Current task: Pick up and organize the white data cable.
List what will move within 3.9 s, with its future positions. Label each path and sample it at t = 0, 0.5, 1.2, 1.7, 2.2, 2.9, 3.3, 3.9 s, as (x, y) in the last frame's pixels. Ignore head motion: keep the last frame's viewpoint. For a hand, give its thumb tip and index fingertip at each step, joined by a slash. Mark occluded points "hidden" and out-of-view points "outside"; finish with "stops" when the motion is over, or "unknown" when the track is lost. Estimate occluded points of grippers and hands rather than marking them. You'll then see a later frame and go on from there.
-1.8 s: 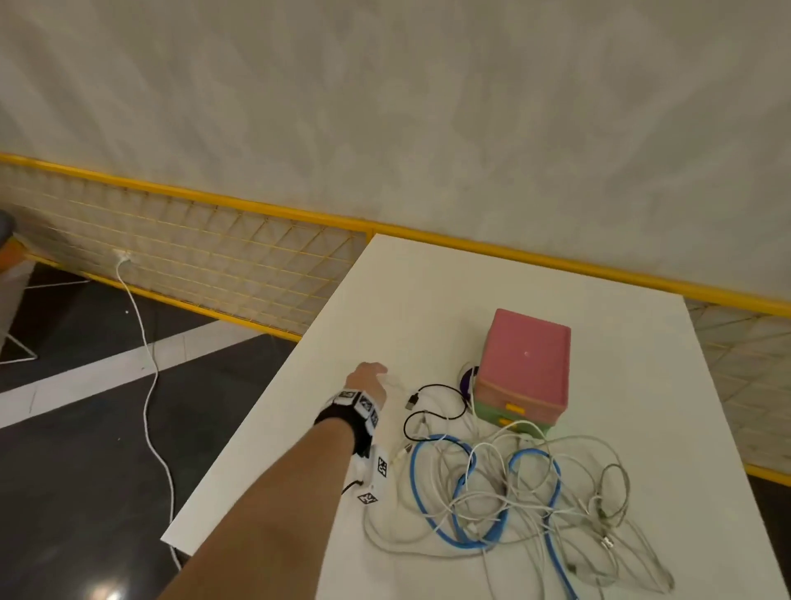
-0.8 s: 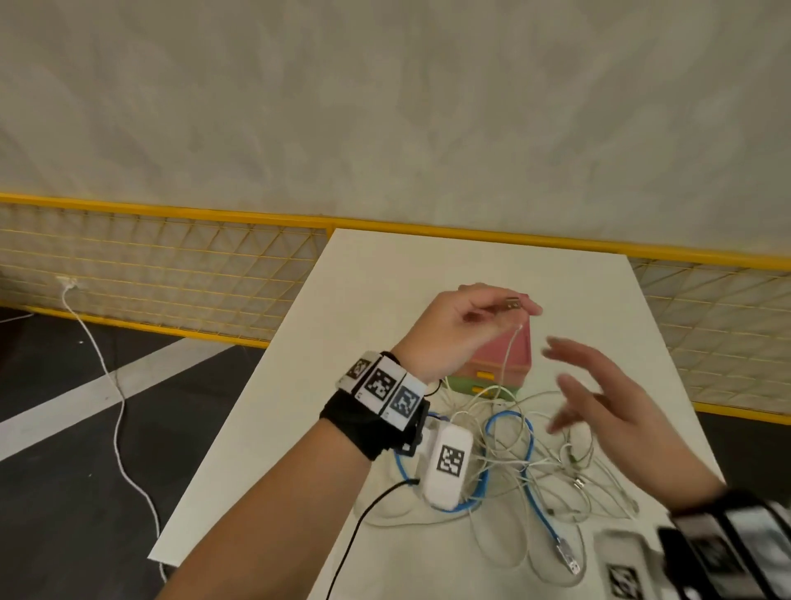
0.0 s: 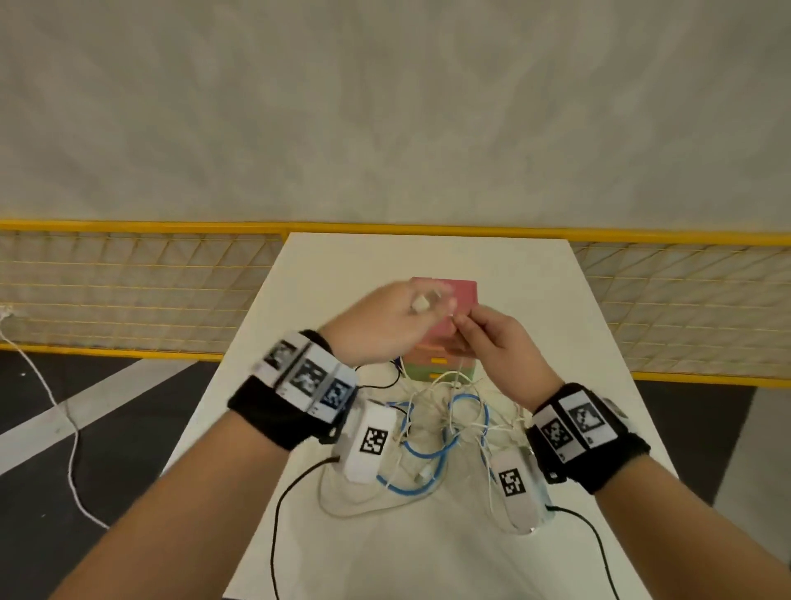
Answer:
white USB cable: (452, 319) (418, 283) (431, 271) (409, 237) (400, 263) (472, 328) (450, 281) (372, 369)
left hand: (452, 298)/(454, 303) (350, 178)/(368, 199) (395, 232)/(412, 217) (379, 205)/(392, 225) (464, 321)/(469, 306) (463, 326)/(476, 311) (387, 250)/(409, 227) (418, 242)/(420, 209)
right hand: (457, 318)/(456, 342) (462, 352)/(455, 373) (468, 330)/(460, 351) (471, 356)/(465, 378) (468, 328)/(453, 338) (478, 331)/(464, 339) (493, 352)/(485, 357) (497, 536)/(494, 534)

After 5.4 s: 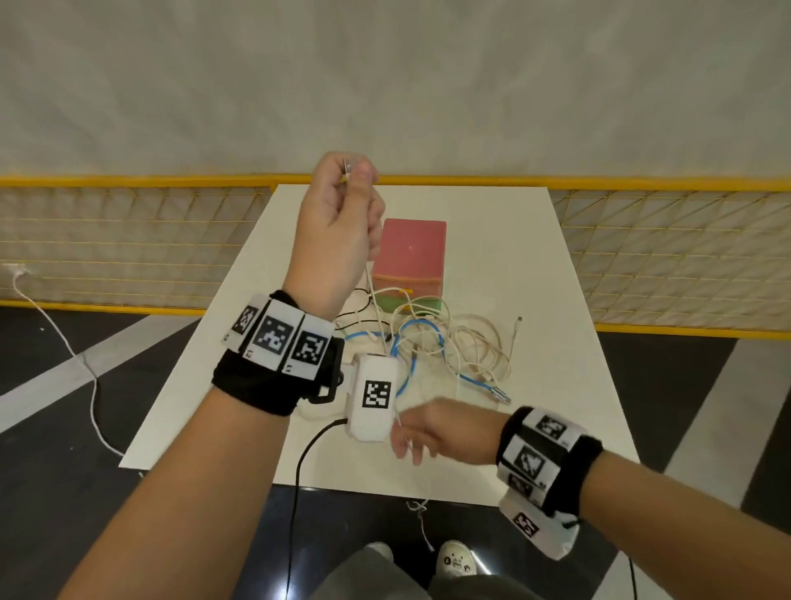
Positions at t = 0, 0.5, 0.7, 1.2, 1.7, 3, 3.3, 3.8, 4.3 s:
white USB cable: (379, 328) (344, 382) (335, 382) (360, 373) (358, 432) (327, 505) (321, 455) (337, 503) (292, 438)
white USB cable: (451, 353) (451, 353) (440, 358) (409, 321) (374, 329) (409, 317) (385, 263) (407, 280) (365, 215)
left hand: (359, 170)/(373, 185) (379, 274)/(398, 282) (364, 281)/(384, 287) (365, 260)/(378, 265) (291, 189)/(306, 220) (398, 283)/(390, 299) (335, 192)/(336, 217) (402, 279)/(394, 290) (296, 167)/(305, 189)
right hand: (406, 429)/(401, 448) (435, 415)/(431, 412) (424, 395)/(408, 401) (405, 298)/(398, 307) (402, 362)/(400, 380) (403, 295)/(397, 305) (436, 324)/(430, 340) (408, 279)/(400, 281) (435, 281)/(427, 280)

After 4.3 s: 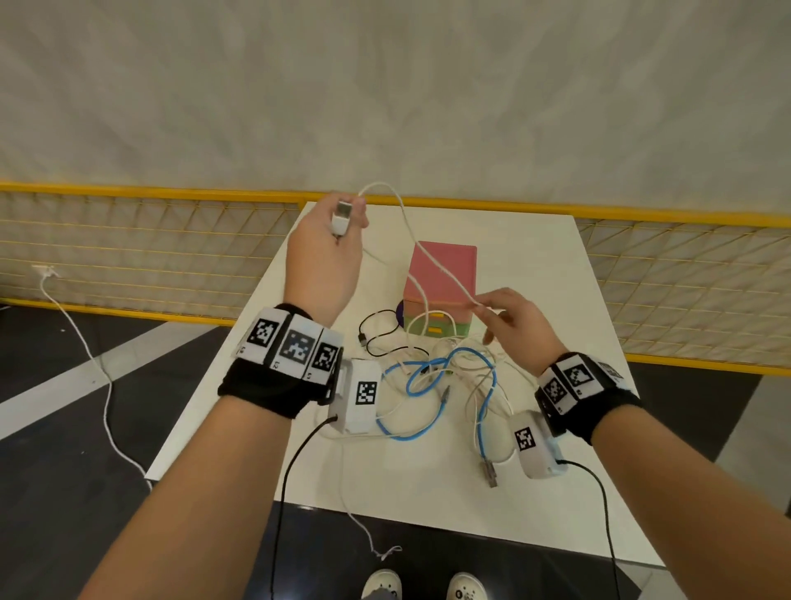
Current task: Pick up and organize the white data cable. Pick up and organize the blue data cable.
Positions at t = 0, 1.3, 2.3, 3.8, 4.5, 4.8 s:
white USB cable: (342, 464) (395, 367) (385, 403) (411, 455) (394, 459) (373, 461)
white USB cable: (415, 241) (393, 399) (386, 411) (425, 451) (399, 452) (377, 466)
blue USB cable: (439, 384) (439, 384) (440, 375) (458, 337) (477, 293) (471, 291)
left hand: (359, 196)/(366, 216) (412, 238)/(425, 208) (417, 269)/(426, 289) (401, 191)/(414, 225) (451, 213)/(447, 243) (368, 182)/(375, 195)
right hand: (476, 308)/(467, 307) (395, 372)/(389, 394) (489, 438)/(471, 438) (486, 367)/(488, 388) (478, 300)/(483, 318) (492, 318)/(494, 336)

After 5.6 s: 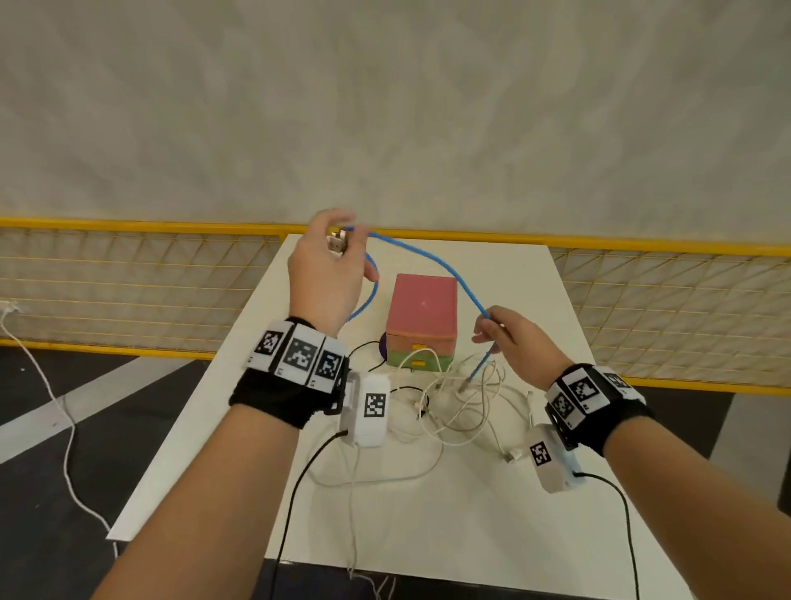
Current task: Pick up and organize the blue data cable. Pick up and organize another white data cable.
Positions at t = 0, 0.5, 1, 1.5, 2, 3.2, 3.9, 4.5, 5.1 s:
white USB cable: (352, 476) (364, 489) (384, 397) (384, 537) (395, 567) (302, 425) (317, 535) (333, 525) (347, 512)
white USB cable: (355, 480) (366, 493) (387, 397) (388, 537) (399, 567) (305, 429) (320, 534) (336, 525) (351, 511)
blue USB cable: (426, 256) (430, 352) (400, 416) (428, 477) (414, 473) (329, 480) (322, 459) (348, 523) (352, 490)
thick white data cable: (482, 408) (482, 408) (482, 408) (482, 408) (482, 408) (472, 392) (457, 395) (441, 375) (385, 371)
left hand: (363, 217)/(361, 209) (394, 246)/(390, 242) (437, 238)/(452, 264) (383, 228)/(399, 269) (339, 229)/(353, 272) (329, 293)/(323, 317) (326, 318)/(326, 315) (358, 318)/(352, 334) (356, 280)/(364, 299)
right hand: (485, 320)/(478, 333) (460, 297)/(465, 309) (415, 338)/(405, 343) (392, 342)/(391, 367) (395, 435)/(394, 459) (402, 438)/(390, 432) (375, 414)/(375, 403) (384, 352)/(378, 358) (376, 346)/(364, 354)

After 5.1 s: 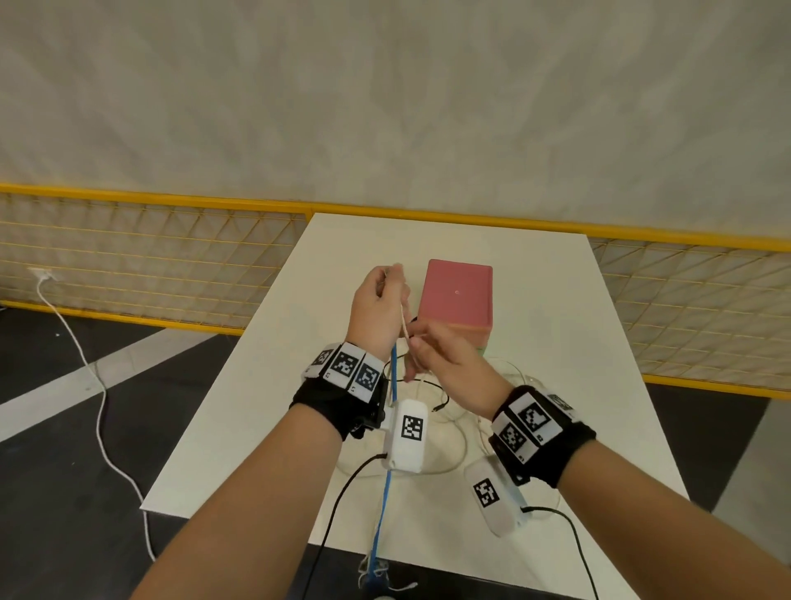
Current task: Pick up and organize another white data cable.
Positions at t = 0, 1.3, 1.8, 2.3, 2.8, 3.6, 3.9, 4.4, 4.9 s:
white USB cable: (382, 507) (368, 520) (362, 490) (374, 485) (367, 488) (367, 529) (368, 586) (427, 390) (418, 380)
white USB cable: (386, 507) (371, 520) (365, 490) (377, 485) (369, 488) (370, 529) (373, 586) (429, 390) (419, 380)
blue USB cable: (387, 485) (383, 484) (369, 477) (378, 473) (372, 476) (374, 503) (388, 505) (436, 485) (432, 491)
thick white data cable: (426, 365) (466, 268) (432, 236) (456, 239) (448, 228) (502, 355) (493, 531) (458, 528) (467, 544)
left hand: (397, 267)/(404, 288) (468, 263)/(467, 250) (403, 215)/(404, 202) (419, 197)/(414, 233) (383, 190)/(390, 229) (422, 255)/(427, 256) (484, 293)/(488, 327) (446, 234)/(471, 265) (424, 239)/(440, 270)
right hand: (415, 337)/(401, 344) (466, 280)/(458, 295) (498, 292)/(495, 317) (504, 290)/(498, 307) (509, 281)/(504, 287) (486, 479)/(494, 472) (506, 383)/(505, 392) (430, 408)/(429, 433) (414, 394)/(413, 419)

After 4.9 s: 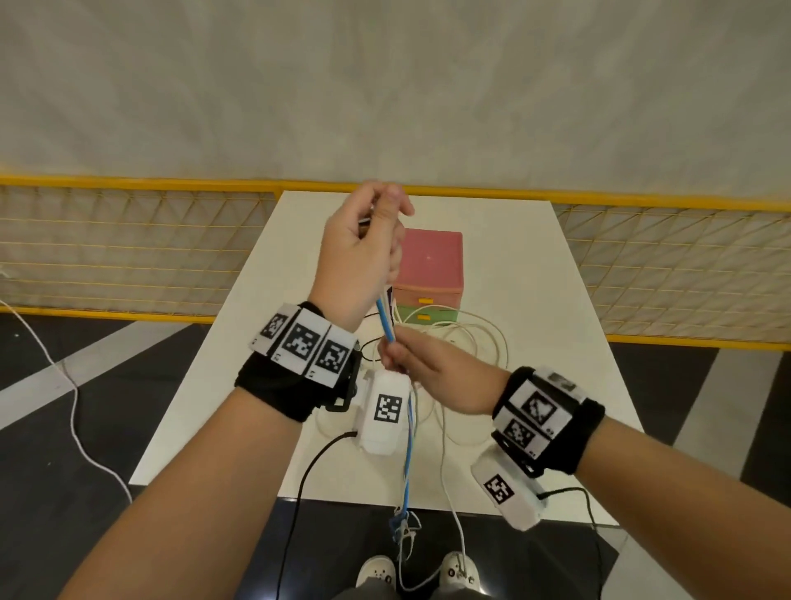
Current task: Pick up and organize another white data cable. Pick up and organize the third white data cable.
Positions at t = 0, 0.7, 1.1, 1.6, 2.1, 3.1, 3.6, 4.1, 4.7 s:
white USB cable: (392, 324) (352, 377) (300, 378) (307, 497) (321, 493) (352, 423) (375, 421) (373, 428) (376, 428)
white USB cable: (393, 324) (354, 379) (302, 380) (314, 496) (326, 494) (357, 423) (377, 421) (375, 428) (379, 428)
blue USB cable: (410, 421) (389, 442) (347, 433) (293, 426) (291, 409) (353, 396) (379, 401) (380, 413) (381, 413)
thick white data cable: (444, 464) (442, 550) (385, 518) (338, 500) (356, 510) (362, 443) (381, 441) (374, 447) (377, 447)
off-white data cable: (396, 416) (396, 416) (396, 416) (396, 416) (338, 386) (409, 271) (454, 198) (468, 200) (466, 175)
left hand: (389, 188)/(406, 216) (377, 230)/(385, 266) (290, 241)/(305, 274) (296, 274)/(301, 305) (303, 288)/(301, 287) (339, 176)/(324, 199) (376, 173)/(386, 193) (455, 214)/(450, 227) (454, 199)/(446, 215)
right hand: (390, 341)/(391, 365) (364, 363)/(344, 360) (412, 437)/(382, 442) (350, 393)/(333, 372) (337, 343)/(342, 339) (463, 320)/(465, 340) (488, 249)/(488, 272) (464, 218)/(461, 233) (464, 194)/(456, 207)

